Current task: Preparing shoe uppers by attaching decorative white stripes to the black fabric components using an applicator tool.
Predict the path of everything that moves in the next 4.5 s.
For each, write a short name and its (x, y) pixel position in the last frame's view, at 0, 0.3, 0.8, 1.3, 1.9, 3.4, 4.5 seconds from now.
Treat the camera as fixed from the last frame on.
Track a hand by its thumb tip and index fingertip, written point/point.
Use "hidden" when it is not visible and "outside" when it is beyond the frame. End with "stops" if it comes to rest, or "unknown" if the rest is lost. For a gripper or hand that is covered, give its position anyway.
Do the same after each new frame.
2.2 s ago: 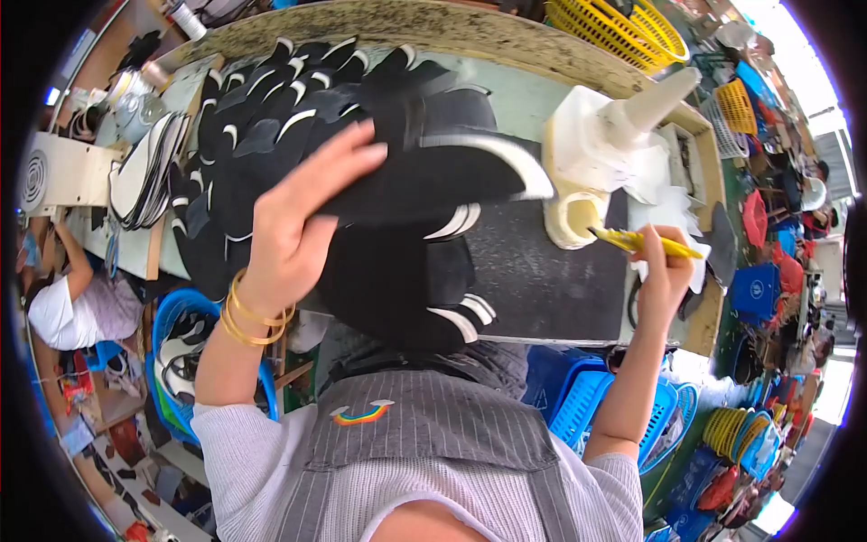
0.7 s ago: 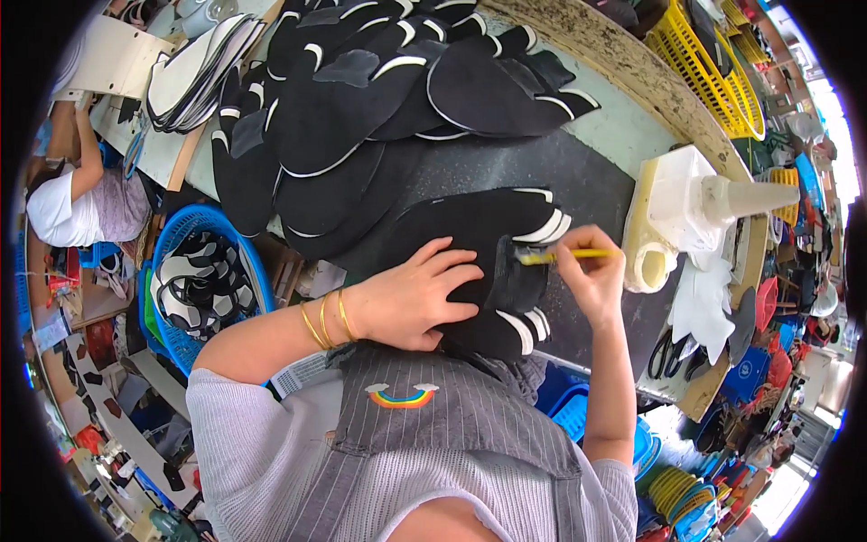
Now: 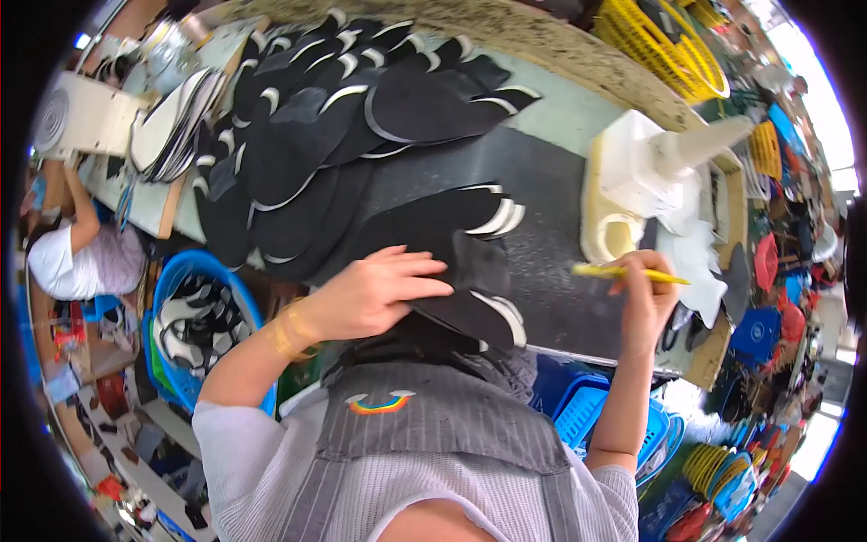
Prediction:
yellow glue brush: (626, 272) (641, 246) (515, 237) (507, 270) (519, 280) (510, 254) (600, 265)
black shoe upper with white stripes: (433, 264) (450, 97) (432, 118) stops
left hand: (399, 312)/(442, 295) (415, 160)/(453, 115) (418, 343)/(446, 307) (422, 346)/(450, 318) (421, 327)/(456, 313) (428, 344)/(456, 298) (433, 328)/(454, 301)
right hand: (632, 261)/(627, 266) (639, 230)/(638, 238) (502, 224)/(507, 235) (487, 262)/(501, 264) (504, 280)/(513, 280) (491, 252)/(504, 255) (596, 251)/(597, 255)

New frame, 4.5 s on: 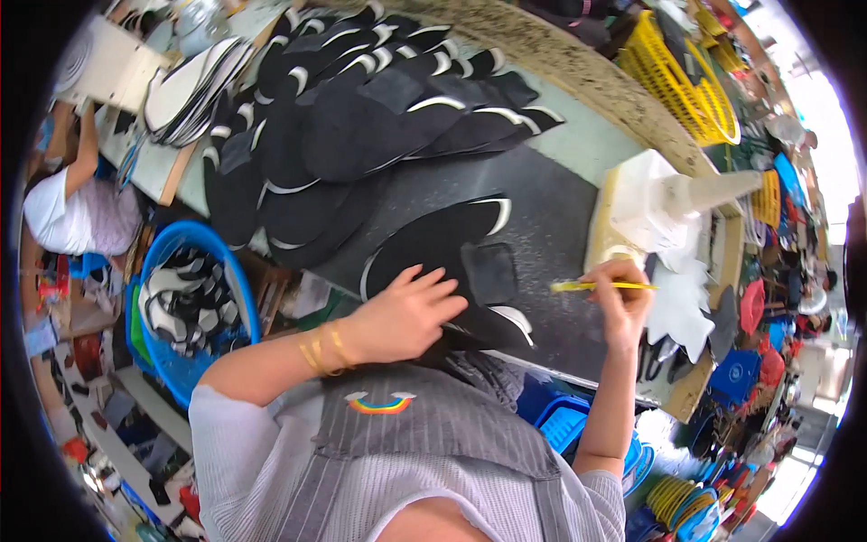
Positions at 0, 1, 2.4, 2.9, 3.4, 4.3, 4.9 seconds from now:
yellow glue brush: (601, 286) (520, 246) (579, 280) (639, 267) (514, 240) (540, 241) (537, 276)
black shoe upper with white stripes: (436, 268) (295, 174) stops
black shoe upper with white stripes: hidden (440, 273) (448, 278) (421, 129) (395, 151) stops
left hand: (433, 330)/(457, 306) (426, 353)/(458, 311) (430, 297)/(452, 282) (425, 215)/(442, 169) (433, 347)/(461, 311) (435, 349)/(463, 315) (429, 346)/(459, 316)
right hand: (599, 273)/(599, 276) (498, 231)/(507, 240) (572, 274)/(575, 276) (641, 254)/(637, 267) (499, 232)/(510, 239) (522, 233)/(529, 236) (523, 275)/(533, 276)

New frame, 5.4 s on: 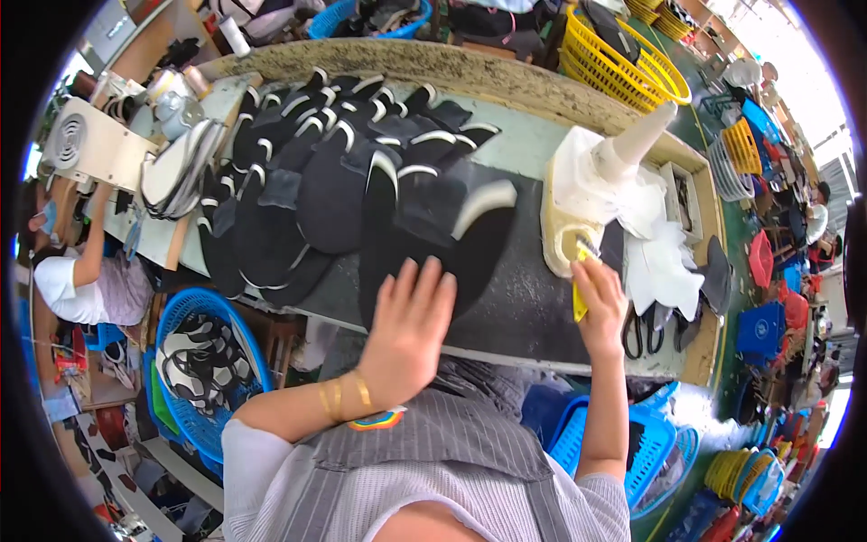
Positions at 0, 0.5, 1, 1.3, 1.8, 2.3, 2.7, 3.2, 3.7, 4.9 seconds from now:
white plastic glue container: (583, 196) (583, 196) (586, 199) (583, 199) (561, 170) (578, 127) (686, 141) (697, 184) stops
white cone cap: (634, 141) (639, 146) (555, 344) (607, 250) (575, 194) (598, 75) (728, 113) (737, 162) hidden hidden
black shoe upper with white stripes: (423, 255) (436, 285) stops
stack of black fabric patches: hidden hidden hidden hidden hidden hidden hidden hidden (635, 446) (611, 436)
left hand: (434, 329)/(446, 280) (583, 197)/(571, 122) (588, 210)/(592, 150) (580, 212)/(588, 151) (564, 169)/(557, 126) (575, 76)/(576, 91) (675, 108)/(666, 117) (450, 284)/(470, 229) (378, 339)/(407, 323) (392, 325)/(411, 306)
right hand: (582, 290)/(575, 266) (645, 128)/(673, 115) (525, 370)/(535, 363) (590, 248)/(602, 237) (597, 259)/(625, 238) (620, 178)/(675, 147) (689, 155)/(735, 165) (718, 174)/(738, 190) (714, 452)/(704, 453) (612, 438)/(633, 455)

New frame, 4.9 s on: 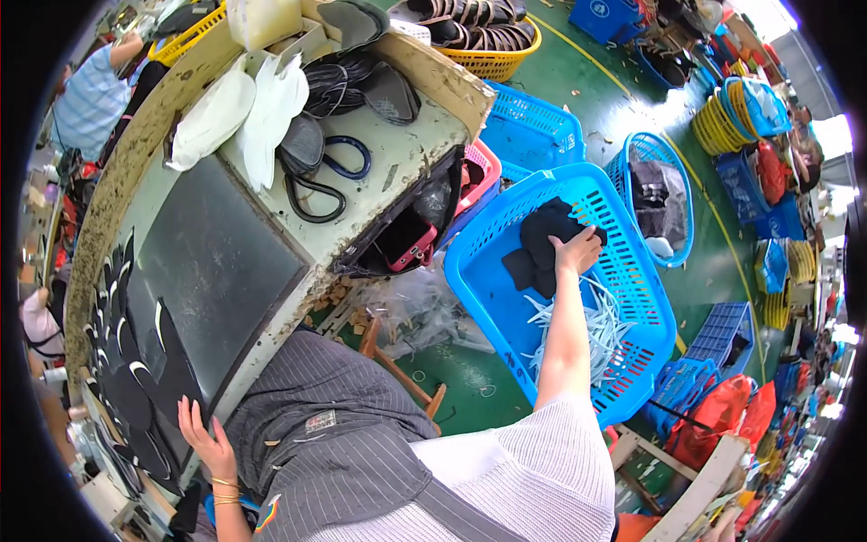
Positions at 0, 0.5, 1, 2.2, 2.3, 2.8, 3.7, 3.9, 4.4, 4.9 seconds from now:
black shoe upper with white stripes: (163, 386) (163, 386) (163, 386) (163, 386) (166, 383) (184, 400) (188, 408) stops
stack of black fabric patches: (553, 237) (546, 229) (612, 233) (189, 243) (174, 255) (170, 264) stops
black fabric patch: hidden hidden hidden hidden hidden (191, 233) (175, 368) stops
left hand: (210, 420)/(192, 402) (214, 421)/(194, 403) (221, 418)/(197, 403) (174, 306)/(146, 287) (217, 405)/(180, 366) (226, 432)/(208, 409) (177, 382)/(164, 381) (177, 386)/(165, 383) (180, 388)/(167, 381) (160, 421)/(138, 389)
right hand: (552, 239)/(593, 228) (534, 252)/(555, 225) (603, 229)/(618, 219) (213, 226)/(223, 184) (203, 225)/(193, 183) (199, 230)/(189, 213) (189, 355)/(199, 357) (190, 358)/(199, 359) (190, 360)/(198, 361) (184, 257)/(187, 243)

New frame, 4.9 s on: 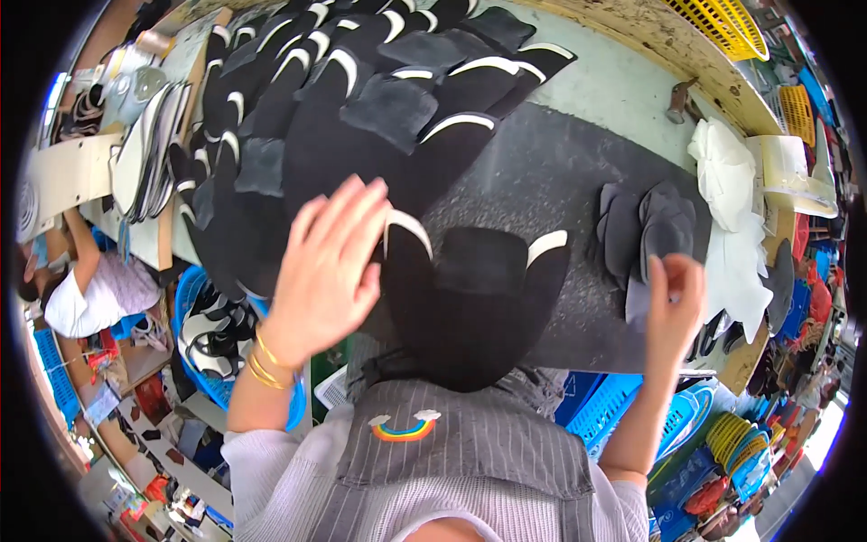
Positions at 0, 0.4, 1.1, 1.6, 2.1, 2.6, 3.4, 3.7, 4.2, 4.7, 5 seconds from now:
black shoe upper with white stripes: (255, 217) (255, 217) (255, 217) (255, 217) (255, 217) (255, 217) (255, 217) (255, 217) (264, 214) (318, 301) (464, 347)
black shoe upper with white stripes: (363, 156) (362, 154) (470, 344) (470, 344) (470, 344) (470, 344) (470, 344) (470, 344) (470, 344) (470, 344) hidden
stack of black fabric patches: (648, 237) (648, 237) (653, 265) (648, 244) stops
black fabric patch: hidden hidden (658, 250) (644, 299) (497, 285) (498, 288) (494, 287) (491, 276) (491, 276) (491, 276) hidden
black fabric patch: hidden hidden hidden hidden hidden hidden hidden hidden (613, 228) (613, 248) (562, 320)
left hand: (362, 267)/(387, 208) (326, 193)/(330, 166) (642, 229)/(638, 200) (650, 208)/(633, 174) (468, 274)/(453, 274) (470, 270)/(449, 275) (496, 352)/(504, 282) (301, 273)/(264, 231) (300, 277)/(262, 248) (373, 411)/(371, 392) (484, 381)/(472, 332)
right hand: (653, 263)/(666, 262) (649, 250)/(657, 227) (647, 247)/(658, 243) (663, 282)/(676, 279) (521, 287)/(529, 303) (519, 292)/(530, 309) (535, 287)/(556, 308) (614, 242)/(630, 214) (641, 245)/(649, 224) (644, 266)/(638, 249) (588, 324)/(585, 315)

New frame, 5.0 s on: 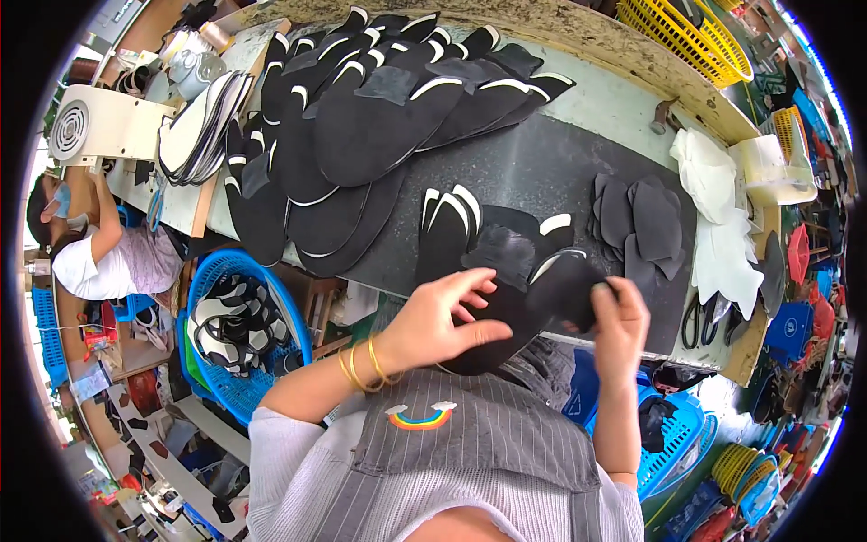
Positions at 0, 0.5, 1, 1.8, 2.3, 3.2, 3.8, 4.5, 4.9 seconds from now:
black shoe upper with white stripes: (368, 129) (368, 129) (368, 129) (368, 129) (372, 126) (484, 282) (479, 321) stops
black fabric patch: (572, 290) (508, 271) (509, 276) (509, 277) (504, 253) hidden hidden hidden hidden
black fabric patch: hidden hidden hidden hidden (650, 221) (668, 257) (506, 265) stops
left hand: (505, 326)/(494, 287) (480, 266)/(467, 270) (479, 268)/(467, 269) (504, 338)/(515, 269) (383, 170)/(368, 121) (494, 372)/(507, 344) (477, 262)/(467, 262) (473, 266)/(462, 266) (486, 301)/(498, 260)
right hand: (595, 288)/(591, 282) (530, 274)/(536, 281) (530, 270)/(535, 279) (528, 278)/(539, 288) (645, 239)/(666, 223) (679, 264)/(678, 256) (525, 268)/(535, 278) stops

